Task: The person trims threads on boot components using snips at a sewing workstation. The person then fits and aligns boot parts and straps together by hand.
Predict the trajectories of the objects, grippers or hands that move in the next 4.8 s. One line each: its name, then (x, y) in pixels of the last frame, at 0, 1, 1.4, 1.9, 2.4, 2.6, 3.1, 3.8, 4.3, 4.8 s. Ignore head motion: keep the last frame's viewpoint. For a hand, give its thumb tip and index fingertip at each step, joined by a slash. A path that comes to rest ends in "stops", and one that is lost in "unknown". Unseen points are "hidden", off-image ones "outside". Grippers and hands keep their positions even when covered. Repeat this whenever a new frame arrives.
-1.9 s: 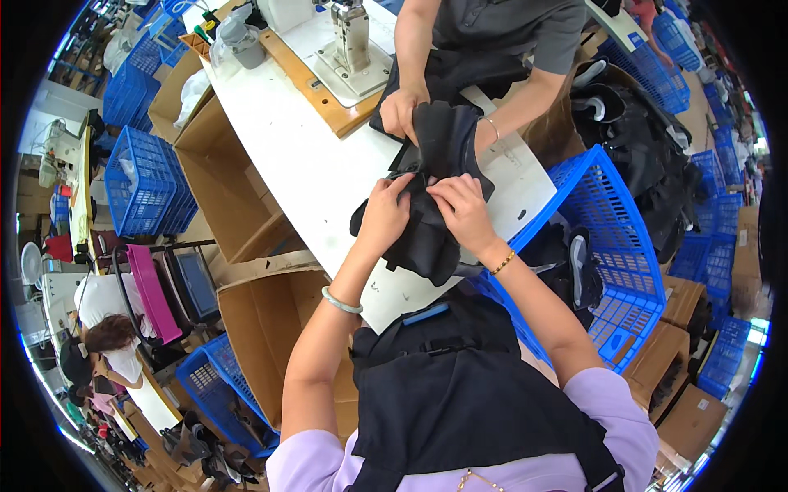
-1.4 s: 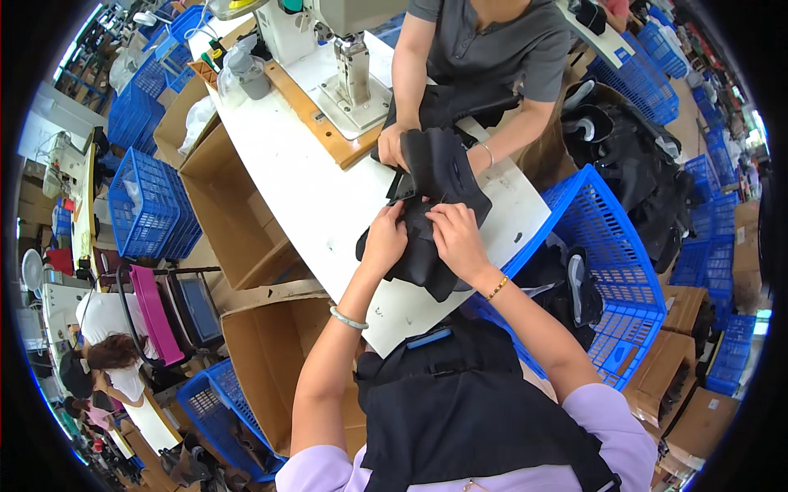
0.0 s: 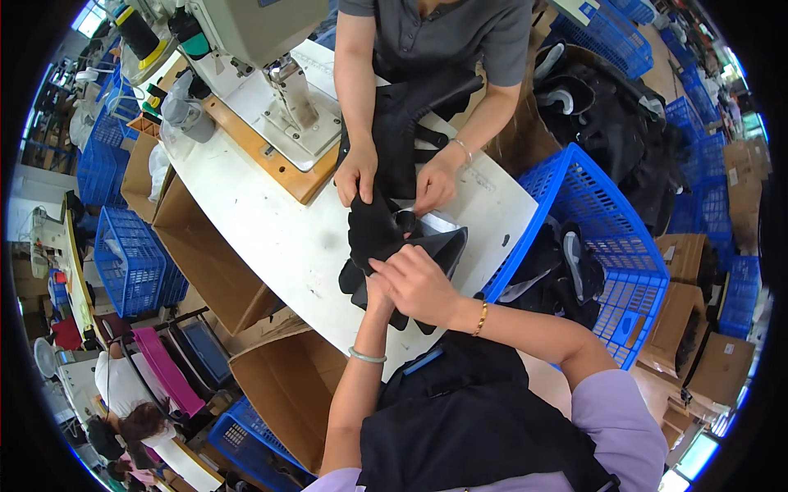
black leather boot upper: (404, 250) (403, 245) (401, 243) (411, 241) (411, 241) (411, 241) (411, 241) (475, 197) (474, 222) (474, 217)
left hand: (391, 255)/(397, 242) (378, 252)/(376, 248) (382, 269)/(385, 265) (355, 308)/(361, 304) (338, 333)/(343, 332) (343, 323)/(350, 322) (348, 310)/(358, 309) (388, 230)/(388, 223) (430, 216)/(416, 215) (418, 222)/(426, 227)
right hand: (385, 280)/(375, 260) (428, 215)/(410, 205) (419, 212)/(418, 208) (481, 183)/(465, 188) (628, 252)/(621, 235) outside (566, 194)/(579, 136) (487, 265)/(489, 262) (467, 295)/(469, 288) (487, 288)/(488, 285)

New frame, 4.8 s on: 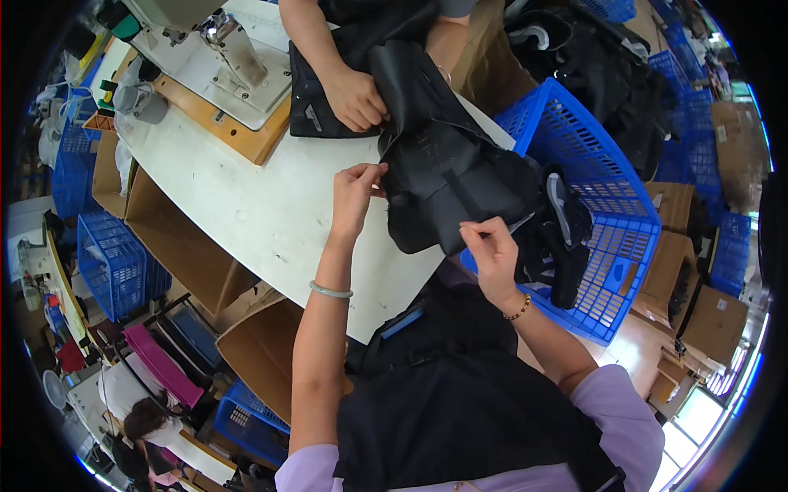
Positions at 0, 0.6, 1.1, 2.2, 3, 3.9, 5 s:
black leather boot upper: (443, 157) (452, 148) (453, 148) (450, 149) (454, 159) (457, 167) (443, 178)
left hand: (379, 167)/(389, 172) (392, 161)/(403, 166) (396, 159)/(405, 162) (428, 181)/(413, 168) (427, 178)/(410, 165) (412, 141)/(409, 140) (423, 109)/(399, 88)
right hand: (462, 235)/(463, 231) (515, 202)/(511, 200) (508, 211)/(506, 211) (441, 148)/(443, 130) (434, 150)/(438, 148) (425, 150)/(433, 145) (419, 150)/(418, 150)

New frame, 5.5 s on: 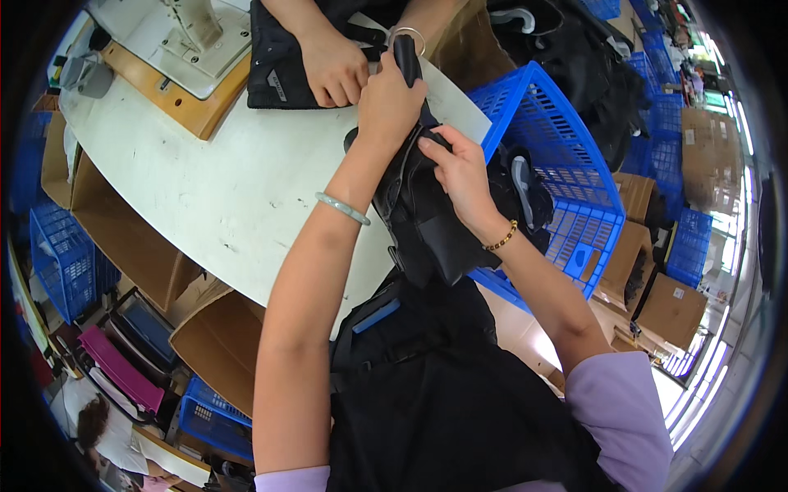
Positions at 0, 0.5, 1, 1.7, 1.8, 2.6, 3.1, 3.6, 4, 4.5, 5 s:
black leather boot upper: (416, 178) (416, 245) (475, 297) (476, 324) (466, 300) (384, 315) (384, 319) (388, 370) (383, 372) (328, 314) (303, 349)
left hand: (419, 83)/(392, 68) (406, 159)/(380, 160) (437, 383)/(472, 359) (444, 409)/(468, 389) (438, 389)/(433, 375) (356, 324)/(352, 307) (354, 331)/(346, 307) (396, 422)/(390, 394) (372, 430)/(352, 376) (306, 341)/(295, 264) (248, 372)/(248, 354)
right hand: (422, 145)/(421, 148) (434, 255)/(428, 254) (473, 302)/(445, 293) (467, 329)/(450, 323) (453, 327)/(448, 322) (405, 319)/(401, 319) (415, 336)/(409, 330) (441, 407)/(432, 383) (439, 410)/(429, 384) (394, 349)/(384, 328) (369, 380)/(370, 372)

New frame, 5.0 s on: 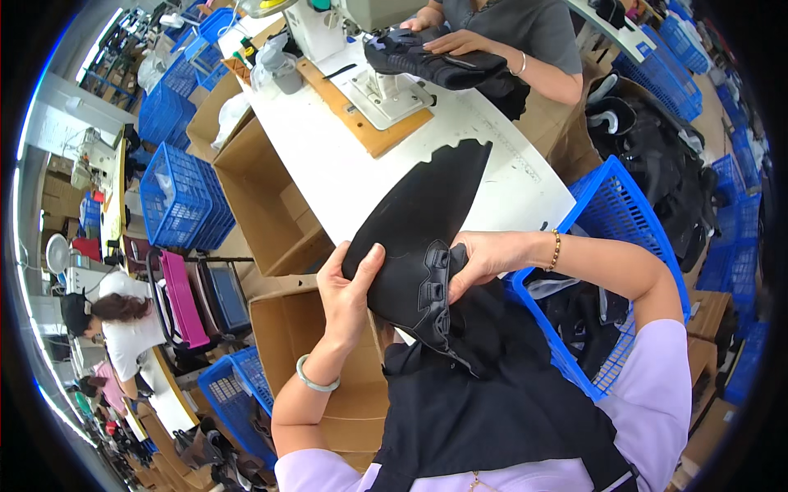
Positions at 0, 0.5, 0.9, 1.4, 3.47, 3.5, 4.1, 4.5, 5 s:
black leather boot upper: (421, 252) (420, 266) (423, 268) (438, 271) (487, 264) (484, 261) (471, 254) (460, 253) (450, 264)
left hand: (381, 248)/(382, 246) (362, 278)/(360, 274) (385, 236)/(386, 244) (384, 266)/(389, 266) (432, 221)/(441, 235) (429, 221)/(439, 234) (417, 201)/(425, 219) (396, 212)/(406, 239) (387, 226)/(405, 237)
right hand: (450, 298)/(451, 299) (472, 323)/(477, 318) (463, 322)/(461, 308) (455, 322)/(447, 313) (474, 289)/(497, 287) (471, 293)/(497, 288) (474, 269)/(499, 269) (480, 265)/(481, 263) (452, 294)/(469, 285)

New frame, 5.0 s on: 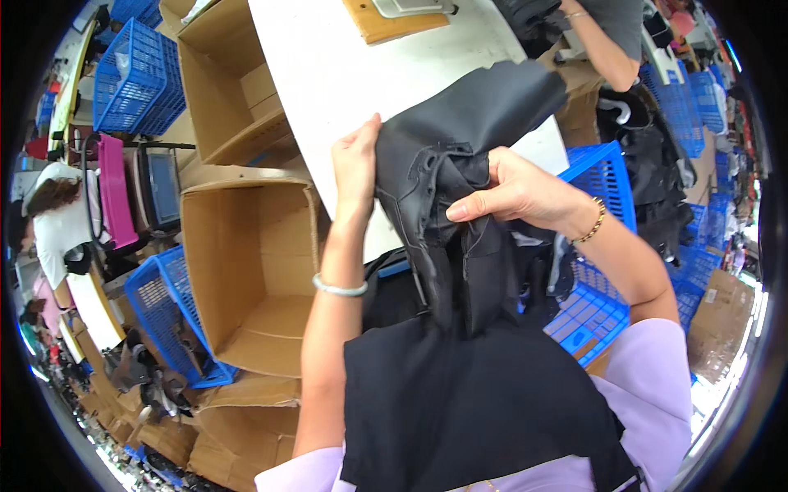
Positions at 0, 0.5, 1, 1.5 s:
black leather boot upper: (449, 178) (445, 208) (463, 234) (463, 229)
left hand: (373, 112)/(392, 133) (376, 151)/(393, 150) (452, 234)/(472, 172) (446, 213)/(449, 193)
right hand: (453, 217)/(476, 211) (443, 222)/(454, 225) (469, 224)/(463, 209) (488, 216)/(485, 195)

